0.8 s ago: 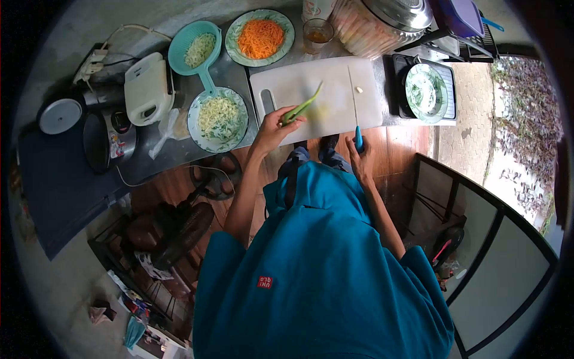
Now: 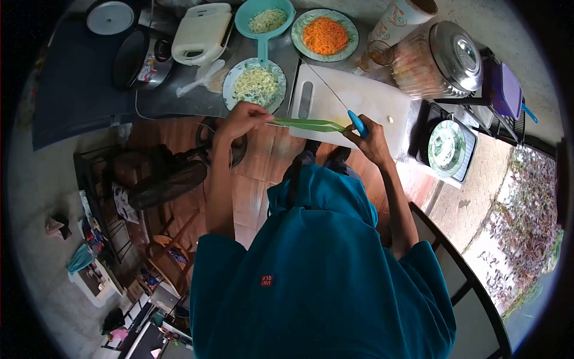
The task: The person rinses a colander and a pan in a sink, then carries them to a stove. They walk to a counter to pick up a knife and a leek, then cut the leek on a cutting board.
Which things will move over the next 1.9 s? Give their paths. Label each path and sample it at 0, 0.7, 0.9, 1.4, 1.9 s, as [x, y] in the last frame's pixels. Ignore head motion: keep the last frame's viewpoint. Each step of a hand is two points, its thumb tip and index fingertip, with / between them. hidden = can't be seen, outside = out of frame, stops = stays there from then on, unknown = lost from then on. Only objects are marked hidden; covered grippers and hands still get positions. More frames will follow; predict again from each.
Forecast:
green leek: [310, 125] [353, 114] [342, 116] [332, 115] [325, 113]
blue-handled knife: [337, 98] [384, 98] [367, 100] [379, 116] [372, 122]
left hand: [272, 121]/[270, 123] [354, 130]/[347, 105] [347, 120]/[351, 113] [324, 98]/[334, 98] [328, 97]/[330, 101]
right hand: [348, 134]/[352, 127] [361, 128]/[367, 129] [354, 129]/[360, 129] [367, 143]/[370, 146] [366, 151]/[366, 156]

